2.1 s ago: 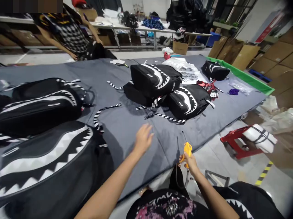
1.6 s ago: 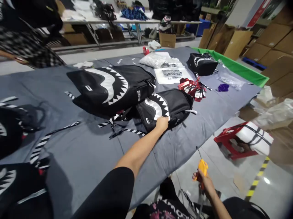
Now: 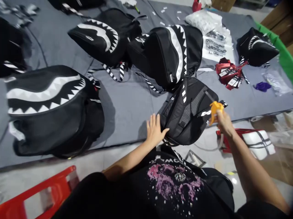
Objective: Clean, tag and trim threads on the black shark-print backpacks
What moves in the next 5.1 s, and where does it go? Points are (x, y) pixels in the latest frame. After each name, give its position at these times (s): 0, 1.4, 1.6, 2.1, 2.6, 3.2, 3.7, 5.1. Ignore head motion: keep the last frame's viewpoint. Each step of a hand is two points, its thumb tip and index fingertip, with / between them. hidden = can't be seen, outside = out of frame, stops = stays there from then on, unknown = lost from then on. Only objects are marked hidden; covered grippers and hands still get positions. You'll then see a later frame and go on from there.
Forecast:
yellow air blow gun with hose: hidden (233, 126) (241, 121) (225, 136) (198, 151) (205, 133) (208, 132) hidden
black shark-print backpack: (188, 111) (189, 112) (190, 111) (191, 110) (196, 110) (206, 105) (203, 102) hidden
left hand: (170, 129)/(161, 116) (199, 135)/(198, 123) (192, 121)/(193, 120) (199, 130)/(198, 120) (172, 112)/(175, 116) (185, 102)/(190, 109) (184, 99)/(190, 105) unknown

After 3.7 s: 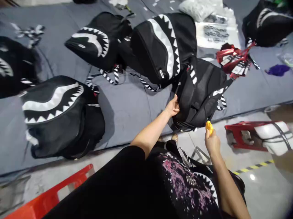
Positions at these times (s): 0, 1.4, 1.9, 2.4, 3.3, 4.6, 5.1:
yellow air blow gun with hose: (209, 127) hidden hidden (213, 151) (214, 153) hidden (219, 113)
black shark-print backpack: (199, 94) hidden (212, 99) (205, 97) (206, 96) (226, 87) (204, 86)

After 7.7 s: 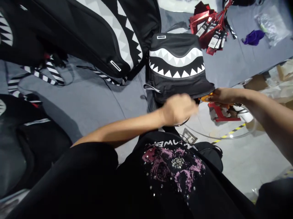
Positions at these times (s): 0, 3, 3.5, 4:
yellow air blow gun with hose: (206, 97) (200, 116) (219, 90) (185, 99)
black shark-print backpack: (105, 33) (116, 29) (167, 72) (158, 89)
left hand: (192, 112)/(194, 111) outside (137, 65)/(139, 61) (123, 77)/(128, 79)
right hand: (206, 100)/(206, 101) (194, 116)/(193, 118) (217, 89)/(214, 90) (184, 104)/(182, 101)

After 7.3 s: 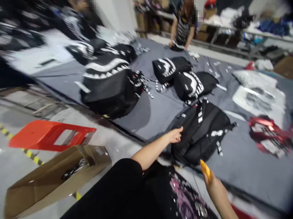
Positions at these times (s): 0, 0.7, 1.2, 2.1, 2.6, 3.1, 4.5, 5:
yellow air blow gun with hose: (206, 170) (204, 164) (206, 172) (185, 183) (210, 194) (207, 187) hidden (209, 166)
black shark-print backpack: (201, 133) (202, 128) (202, 128) (200, 128) (218, 126) (212, 127) (236, 142) (216, 122)
left hand: (182, 126)/(183, 132) (181, 124)/(187, 133) (181, 125)/(190, 135) (187, 156)/(200, 151) (198, 143)/(197, 128) (200, 148)/(205, 144) (257, 176)/(242, 165) (228, 130)/(218, 131)
right hand: (200, 165)/(199, 164) (202, 169)/(205, 172) (202, 178)/(205, 181) (183, 188)/(184, 190) (204, 195)/(204, 192) (205, 188)/(203, 187) unknown

